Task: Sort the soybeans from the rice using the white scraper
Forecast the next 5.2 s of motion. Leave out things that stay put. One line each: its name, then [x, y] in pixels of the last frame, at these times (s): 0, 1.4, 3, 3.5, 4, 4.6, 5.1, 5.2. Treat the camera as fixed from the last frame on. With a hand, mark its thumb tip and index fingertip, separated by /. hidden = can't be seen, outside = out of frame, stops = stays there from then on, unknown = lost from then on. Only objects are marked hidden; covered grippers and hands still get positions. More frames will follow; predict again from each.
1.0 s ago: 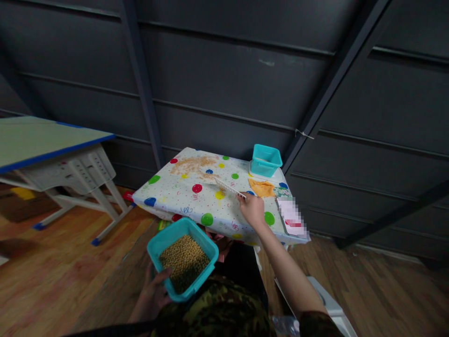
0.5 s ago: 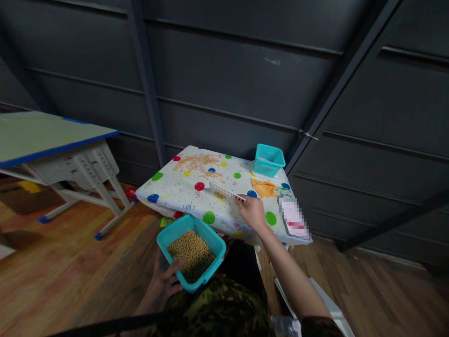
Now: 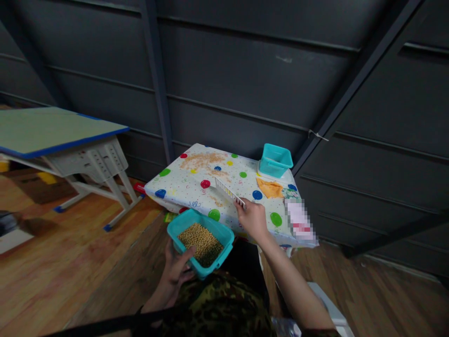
white slotted scraper: [229, 194] [219, 192] [217, 172] [212, 174] [211, 174] [207, 175] stops
right hand: [236, 203]/[232, 202] [228, 196]/[233, 208] [228, 174]/[224, 174] [222, 177]/[217, 174] [222, 178]/[216, 175] [217, 180]/[212, 175] stops

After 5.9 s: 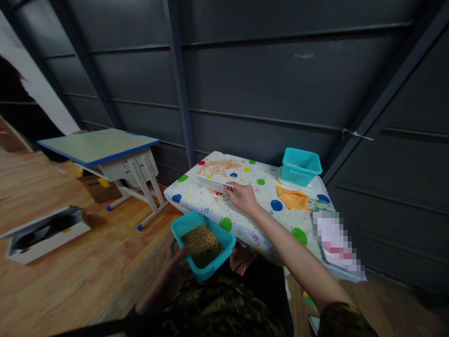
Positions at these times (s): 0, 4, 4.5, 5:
white slotted scraper: [215, 185] [233, 191] [233, 193] [238, 197]
right hand: [227, 189]/[223, 185] [244, 195]/[246, 201] [242, 196]/[245, 203] [248, 201]/[250, 207]

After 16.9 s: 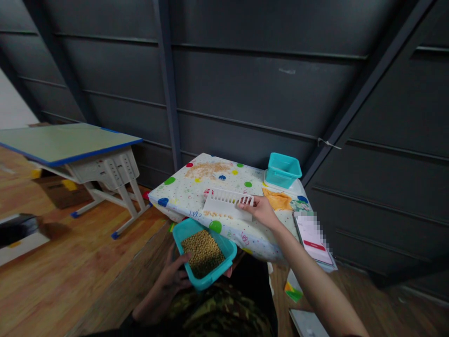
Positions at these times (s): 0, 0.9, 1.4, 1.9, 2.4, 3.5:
teal tub of soybeans: hidden [211, 252] [206, 249] [203, 248] [202, 248] [205, 253]
white slotted scraper: [229, 203] [239, 227] [234, 217] [230, 219] [227, 215] [255, 205]
right hand: [237, 205]/[247, 210] [251, 234]/[245, 233] [244, 221]/[241, 221] [242, 224]/[237, 225] [236, 221]/[233, 222] [262, 209]/[269, 221]

